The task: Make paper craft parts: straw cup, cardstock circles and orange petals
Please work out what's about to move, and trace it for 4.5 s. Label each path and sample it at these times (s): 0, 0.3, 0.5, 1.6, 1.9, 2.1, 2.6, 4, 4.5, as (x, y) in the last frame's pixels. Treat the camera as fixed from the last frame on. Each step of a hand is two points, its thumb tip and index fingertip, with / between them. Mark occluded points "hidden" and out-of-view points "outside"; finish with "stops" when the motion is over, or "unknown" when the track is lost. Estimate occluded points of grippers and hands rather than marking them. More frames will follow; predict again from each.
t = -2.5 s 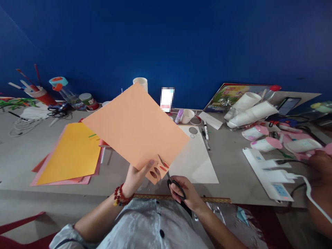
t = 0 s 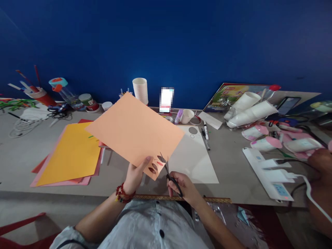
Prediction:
peach-orange cardstock sheet: (135, 132) (129, 128) (131, 126) (131, 125) (131, 126) (131, 126) (132, 126) (137, 127) (141, 127)
left hand: (150, 156)/(149, 154) (148, 154)/(150, 155) (149, 154)/(151, 156) (151, 156)/(153, 159) stops
right hand: (167, 181)/(170, 186) (172, 187)/(177, 189) (173, 188)/(178, 193) (171, 181)/(171, 191) (172, 182)/(172, 191) (172, 182)/(172, 192) (172, 182)/(175, 192) (172, 184)/(177, 191) (171, 185)/(178, 191)

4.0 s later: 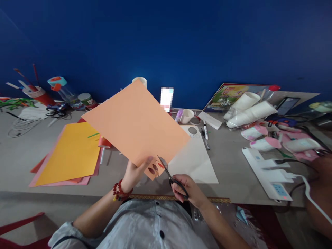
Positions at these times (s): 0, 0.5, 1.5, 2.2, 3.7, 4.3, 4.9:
peach-orange cardstock sheet: (137, 127) (141, 127) (148, 128) (152, 129) (158, 131) (155, 131) (155, 129)
black-handled scissors: (172, 179) (172, 180) (173, 181) (173, 182) (173, 182) (174, 183) (175, 185)
right hand: (172, 184)/(177, 191) (171, 185)/(178, 191) (171, 186)/(180, 191) (173, 186)/(180, 193) (174, 186)/(183, 193) (174, 189)/(179, 196) (174, 194)/(182, 199)

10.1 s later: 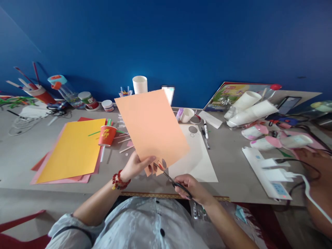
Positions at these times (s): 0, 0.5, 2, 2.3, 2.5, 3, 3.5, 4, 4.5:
left hand: (156, 156)/(158, 158) (157, 155)/(158, 160) (157, 156)/(160, 161) (157, 155)/(161, 160) (157, 155)/(162, 160) (156, 153)/(159, 165) (155, 153)/(159, 160) stops

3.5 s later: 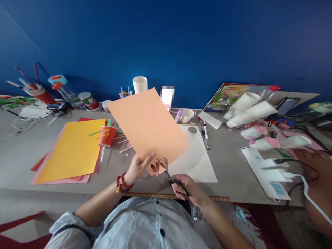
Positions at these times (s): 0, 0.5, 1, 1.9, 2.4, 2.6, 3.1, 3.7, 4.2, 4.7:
left hand: (155, 153)/(159, 161) (155, 152)/(159, 158) (155, 152)/(159, 160) (154, 152)/(159, 160) (154, 152)/(159, 158) (154, 152)/(159, 158) (154, 152)/(159, 159) (152, 153)/(155, 155) stops

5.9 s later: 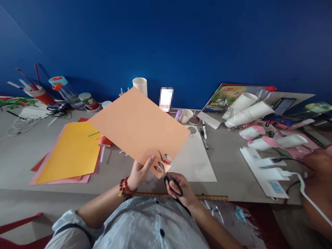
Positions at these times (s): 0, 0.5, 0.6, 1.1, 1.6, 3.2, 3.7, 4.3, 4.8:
peach-orange cardstock sheet: (139, 129) (139, 129) (139, 129) (136, 128) (135, 129) hidden (42, 161) (71, 155) (71, 155)
black-handled scissors: (167, 176) (166, 176) (167, 176) (166, 175) (166, 173) (187, 161) (187, 161) (186, 160) (180, 160)
right hand: (170, 182)/(171, 187) (169, 182)/(168, 187) (169, 182)/(167, 186) (167, 179)/(167, 186) (166, 177)/(166, 183) (190, 167)/(195, 167) (188, 165)/(194, 166) (187, 164)/(191, 165) (184, 166)/(186, 165)

